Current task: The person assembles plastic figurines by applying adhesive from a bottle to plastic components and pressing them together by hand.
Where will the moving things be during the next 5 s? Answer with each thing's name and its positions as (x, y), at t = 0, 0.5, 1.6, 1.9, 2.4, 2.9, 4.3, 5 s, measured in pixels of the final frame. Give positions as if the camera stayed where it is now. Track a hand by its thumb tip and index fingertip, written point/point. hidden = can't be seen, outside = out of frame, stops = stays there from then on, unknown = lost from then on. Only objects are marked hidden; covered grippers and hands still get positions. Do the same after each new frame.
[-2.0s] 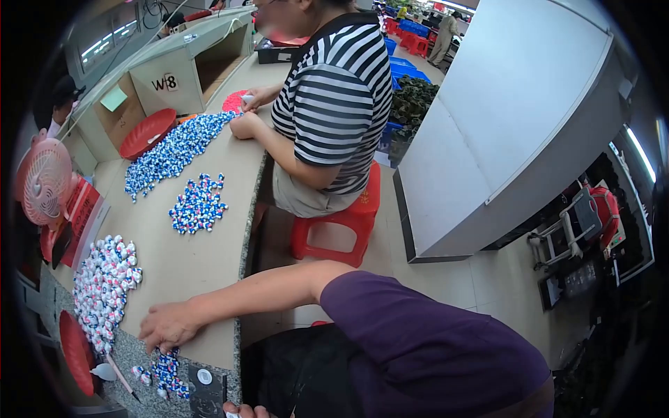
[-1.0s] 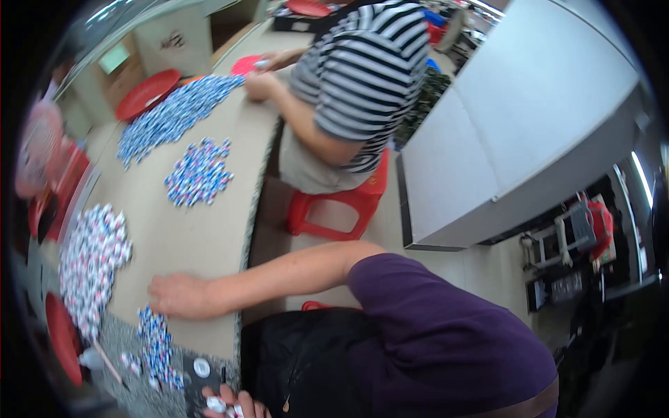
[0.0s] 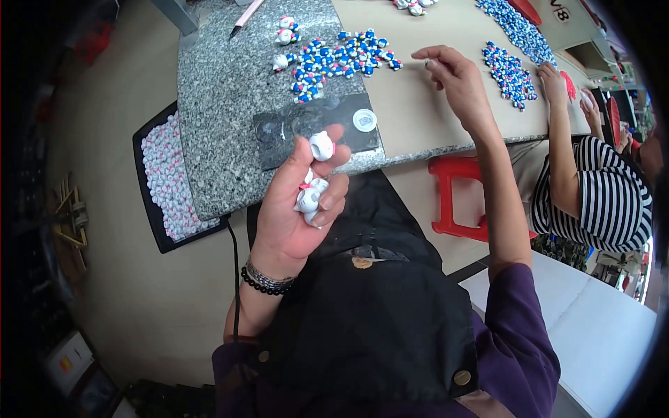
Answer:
white figurine head with pink bow: (322, 145) (323, 152) (317, 163) (304, 152) hidden hidden hidden (310, 155)
small blue figurine body: (429, 65) (401, 104) hidden hidden hidden hidden hidden (385, 115)
left hand: (292, 139)/(337, 131) (300, 147)/(331, 141) (297, 153)/(332, 147) (283, 146)/(312, 131) (247, 120)/(280, 114) (254, 102)/(281, 93) (246, 109)/(265, 113) (294, 155)/(312, 142)
right hand: (427, 65)/(420, 61) (408, 97)/(396, 91) (586, 89)/(587, 83) (603, 86)/(605, 90) (597, 87)/(596, 87) (597, 79)/(599, 88) (595, 70)/(594, 72) (391, 118)/(391, 104)

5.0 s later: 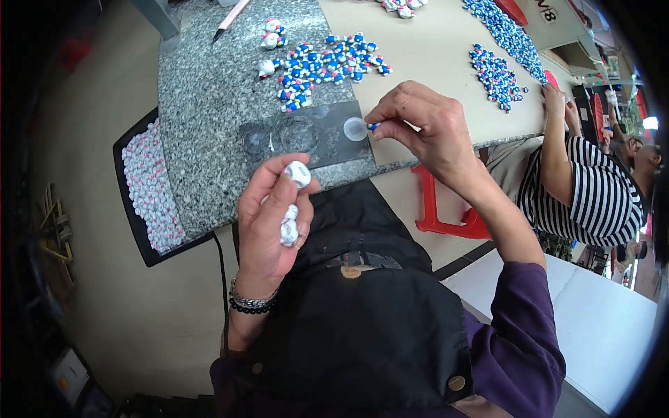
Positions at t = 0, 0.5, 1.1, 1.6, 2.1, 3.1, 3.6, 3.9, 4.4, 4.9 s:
white figurine head with pink bow: (298, 173) (307, 167) (320, 140) (329, 144) (238, 61) hidden hidden hidden hidden hidden
small blue figurine body: (373, 126) (365, 125) (353, 124) (344, 142) (250, 55) hidden hidden hidden hidden hidden
white figurine head with pink bow: hidden hidden hidden hidden hidden hidden hidden (286, 178) (325, 151) (321, 155)
small blue figurine body: hidden hidden hidden hidden hidden hidden hidden (383, 58) (394, 92) (381, 112)
white figurine head with pink bow: hidden hidden hidden hidden hidden hidden hidden (309, 200) (335, 186) (323, 191)
white figurine head with pink bow: hidden hidden hidden hidden hidden hidden hidden (284, 216) (316, 196) (307, 204)
white figurine head with pink bow: hidden hidden hidden hidden hidden hidden hidden (296, 236) (321, 219) (311, 224)
left hand: (282, 175)/(299, 158) (298, 169)/(308, 151) (325, 148)/(316, 129) (334, 147)/(326, 130) (242, 62)/(236, 58) (252, 15)/(247, 19) (190, 85)/(253, 88) (285, 172)/(309, 154) (292, 133)/(351, 135) (299, 149)/(340, 141)
right hand: (380, 129)/(379, 116) (372, 128)/(367, 122) (357, 126)/(354, 116) (342, 142)/(349, 135) (392, 40)/(387, 18) (324, 16)/(314, 11) (365, 72)/(357, 51) (387, 66)/(384, 49) (403, 88)/(384, 74) (385, 111)/(377, 99)

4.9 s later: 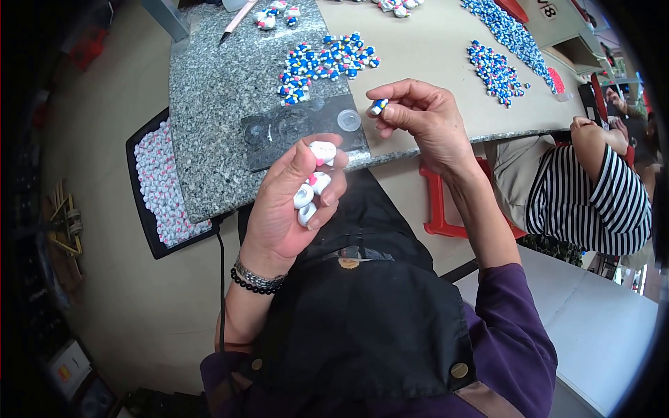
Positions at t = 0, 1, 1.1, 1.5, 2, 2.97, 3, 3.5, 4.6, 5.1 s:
white figurine head with pink bow: (323, 153) (313, 150) (315, 148) (325, 135) (332, 137) (364, 20) stops
small blue figurine body: (377, 107) (362, 107) (360, 107) (354, 107) (342, 131) (373, 23) stops
white figurine head with pink bow: (319, 183) (299, 182) (300, 180) hidden hidden (258, 125) (260, 126) (273, 146) (298, 142) (292, 136)
white figurine head with pink bow: (303, 195) hidden hidden hidden hidden (240, 160) (241, 161) (274, 182) (285, 180) hidden
white figurine head with pink bow: (306, 214) (297, 214) (298, 212) hidden hidden (238, 179) (239, 180) (272, 207) (285, 203) (284, 199)
left hand: (295, 142)/(336, 135) (277, 146)/(310, 139) (283, 143)/(310, 137) (304, 131)/(320, 127) (325, 131)/(329, 133) (238, 123)/(251, 101) (239, 128)/(253, 106) (253, 127)/(293, 124) (276, 133)/(311, 125) (282, 138)/(299, 125)
right hand: (381, 105)/(373, 95) (364, 120)/(368, 113) (364, 116)/(366, 114) (357, 107)/(355, 101) (344, 137)/(350, 122) (383, 40)/(386, 31) (385, 49)/(388, 37) (374, 62)/(380, 54) (363, 104)/(360, 94) (357, 118)/(350, 114)

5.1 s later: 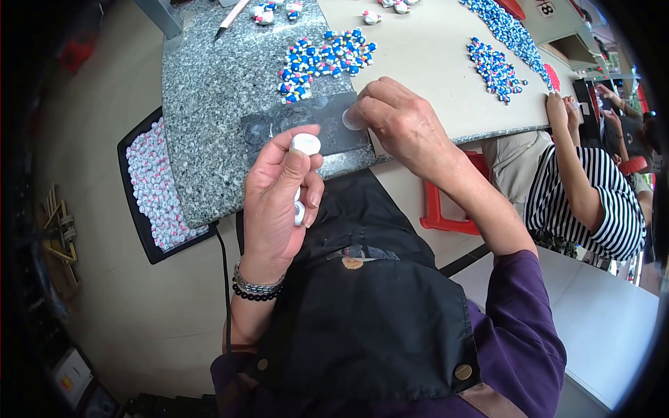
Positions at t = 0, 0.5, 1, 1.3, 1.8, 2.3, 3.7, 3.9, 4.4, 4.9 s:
white figurine head with pink bow: (306, 144) (326, 128) (335, 124) (336, 69) (381, 22) (388, 21) stops
small blue figurine body: (366, 111) (358, 113) (350, 124) (350, 68) (390, 22) hidden hidden hidden hidden hidden
white figurine head with pink bow: hidden hidden hidden hidden (254, 168) (292, 155) (345, 202) hidden hidden hidden
white figurine head with pink bow: (299, 213) hidden hidden hidden (264, 198) (286, 219) hidden hidden hidden hidden
left hand: (296, 147)/(311, 131) (328, 130)/(328, 120) (344, 131)/(337, 120) (345, 81)/(330, 63) (201, 115)/(268, 112) (271, 151)/(299, 134) (361, 206)/(363, 198) (355, 206)/(357, 198) (347, 197)/(347, 186) (343, 200)/(341, 189)
right hand: (372, 121)/(365, 118) (362, 115)/(357, 103) (352, 127)/(351, 117) (353, 70)/(352, 62) (394, 20)/(394, 16) (388, 53)/(383, 44) unknown

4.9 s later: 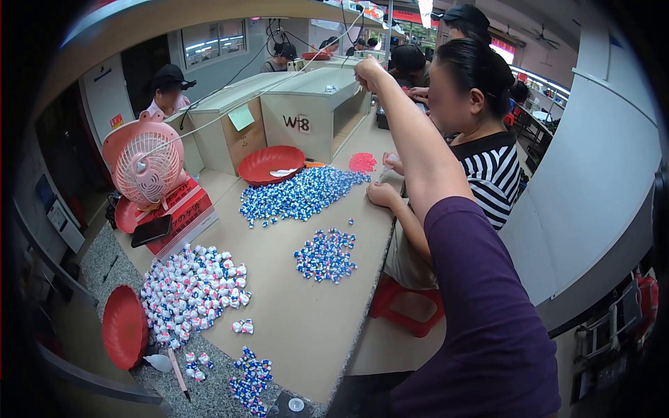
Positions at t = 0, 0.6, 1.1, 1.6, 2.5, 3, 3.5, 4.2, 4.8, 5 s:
small blue figurine body: hidden hidden hidden hidden (272, 279) (314, 322) (314, 345) (301, 384) hidden hidden
left hand: outside outside outside/(328, 417) outside outside outside outside/(276, 417) outside/(288, 414) outside outside
right hand: (359, 58)/(358, 67) (359, 53)/(358, 67) (367, 62)/(369, 63) (348, 72)/(347, 74) (277, 278)/(267, 276) (319, 322)/(308, 318) (316, 339)/(310, 337) (301, 380)/(296, 379) (303, 394)/(296, 394) (312, 394)/(305, 392)

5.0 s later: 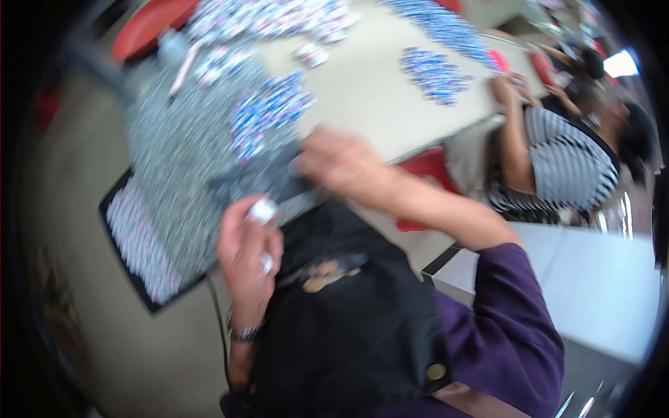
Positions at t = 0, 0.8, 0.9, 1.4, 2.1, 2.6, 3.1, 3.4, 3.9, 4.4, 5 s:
white figurine head with pink bow: (304, 52) (304, 52) (304, 52) (304, 52) (304, 52) (292, 58) (275, 45) (270, 44) stops
white figurine head with pink bow: (317, 57) (317, 57) (317, 57) (317, 57) (317, 57) (303, 60) (288, 56) (277, 53) stops
white figurine head with pink bow: (262, 211) (259, 199) (261, 196) (280, 178) (195, 105) hidden hidden hidden hidden hidden hidden
small blue figurine body: hidden hidden (295, 166) (291, 173) (204, 99) hidden hidden hidden hidden hidden hidden
white figurine head with pink bow: (267, 263) hidden hidden hidden hidden hidden (230, 210) (230, 265) (225, 208) (246, 209) (269, 202)
small blue figurine body: hidden hidden hidden hidden hidden hidden hidden hidden (317, 102) (333, 110) (318, 148)
left hand: (254, 215)/(261, 199) (249, 205)/(254, 187) (252, 199)/(258, 183) (278, 182)/(278, 170) (192, 105)/(192, 111) (204, 78)/(184, 91) (215, 148)/(214, 142) (195, 225)/(204, 218) (224, 216)/(226, 182) (235, 215)/(255, 195) (247, 199)/(267, 178)
right hand: (319, 175)/(315, 168) (315, 171)/(298, 166) (303, 165)/(295, 154) (300, 177)/(301, 165) (323, 72)/(315, 47) (295, 68)/(292, 51) (277, 55)/(280, 41) (314, 70)/(309, 57) (316, 107)/(311, 99) (333, 112)/(328, 100) (322, 151)/(314, 139)

